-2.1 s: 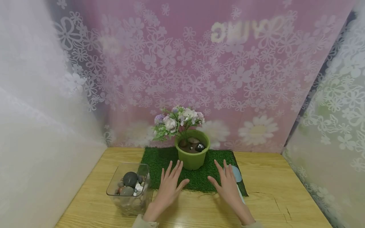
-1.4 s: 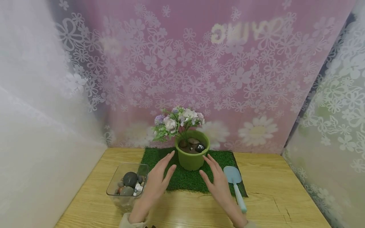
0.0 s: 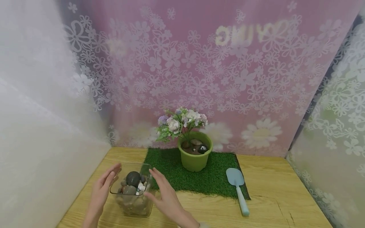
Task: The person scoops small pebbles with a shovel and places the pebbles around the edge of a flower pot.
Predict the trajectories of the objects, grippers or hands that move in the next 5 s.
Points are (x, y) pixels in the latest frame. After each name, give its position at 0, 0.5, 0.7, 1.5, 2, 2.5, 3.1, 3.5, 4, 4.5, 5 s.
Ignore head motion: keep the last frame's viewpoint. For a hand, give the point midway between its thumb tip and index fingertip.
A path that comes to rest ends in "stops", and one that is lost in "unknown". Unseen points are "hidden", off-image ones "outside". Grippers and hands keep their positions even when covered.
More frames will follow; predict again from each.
clear plastic container of pebbles: (133, 189) (133, 189) (134, 190) (135, 190) (141, 191) (149, 192) (160, 193) (168, 193) (179, 193) (189, 192) (194, 191)
left hand: (121, 167) (124, 169) (124, 169) (125, 169) (131, 169) (139, 170) (150, 171) (159, 172) (169, 172) (178, 172) (183, 171)
right hand: (151, 179) (147, 183) (147, 183) (149, 184) (156, 185) (164, 186) (176, 187) (185, 187) (195, 188) (206, 188) (211, 187)

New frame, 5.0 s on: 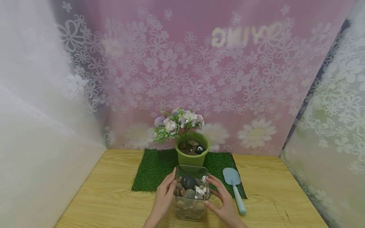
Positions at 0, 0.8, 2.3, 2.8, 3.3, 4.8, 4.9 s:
right hand: (209, 187) (210, 187) (213, 185) (236, 172) (239, 187) (249, 190) (249, 189)

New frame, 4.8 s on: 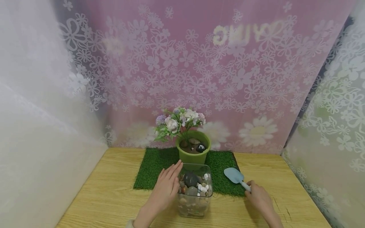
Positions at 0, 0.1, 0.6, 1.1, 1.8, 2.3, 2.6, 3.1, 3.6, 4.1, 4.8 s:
light blue shovel: (239, 180) (239, 180) (237, 172) (230, 160) (214, 162) (210, 168) (206, 172) (203, 177) stops
right hand: (250, 188) (250, 187) (249, 180) (244, 167) (228, 159) (224, 161) (218, 162) (215, 165) (215, 168) stops

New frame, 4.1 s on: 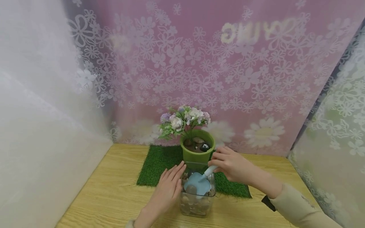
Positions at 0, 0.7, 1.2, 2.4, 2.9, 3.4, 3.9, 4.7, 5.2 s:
light blue shovel: (203, 178) (204, 178) (208, 175) (209, 177) (214, 173) (216, 160) (214, 146) (207, 148) (213, 142)
flat gray stone: (191, 190) (190, 188) (189, 183) (192, 180) (197, 174) (200, 159) (200, 144) (191, 149) (191, 149)
right hand: (215, 168) (216, 168) (223, 167) (226, 172) (233, 169) (235, 158) (232, 145) (220, 145) (227, 140)

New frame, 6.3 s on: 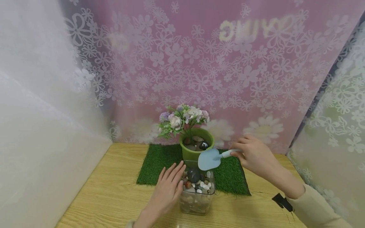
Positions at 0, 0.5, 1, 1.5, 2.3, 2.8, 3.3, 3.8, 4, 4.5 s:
light blue shovel: (217, 158) (213, 163) (211, 169) (207, 171) (202, 174) (208, 173) (218, 166) (220, 153) (221, 146) (220, 141)
large round black stone: (194, 175) (194, 175) (194, 175) (188, 174) (188, 176) (193, 173) (203, 165) (207, 151) (207, 145) (207, 141)
right hand: (233, 151) (228, 156) (225, 163) (222, 166) (219, 170) (225, 170) (237, 164) (240, 151) (239, 144) (236, 137)

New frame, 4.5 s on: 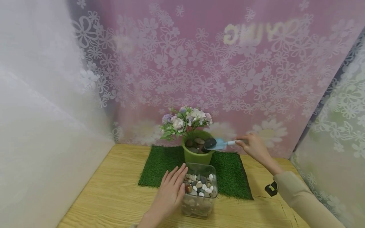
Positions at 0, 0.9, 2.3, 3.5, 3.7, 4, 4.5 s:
light blue shovel: (222, 144) (223, 142) (221, 150) (211, 170) (210, 171) (209, 170) (212, 176)
large round black stone: (210, 144) (203, 151) stops
right hand: (239, 141) (239, 138) (239, 147) (222, 155) (219, 158) (218, 158) (225, 167)

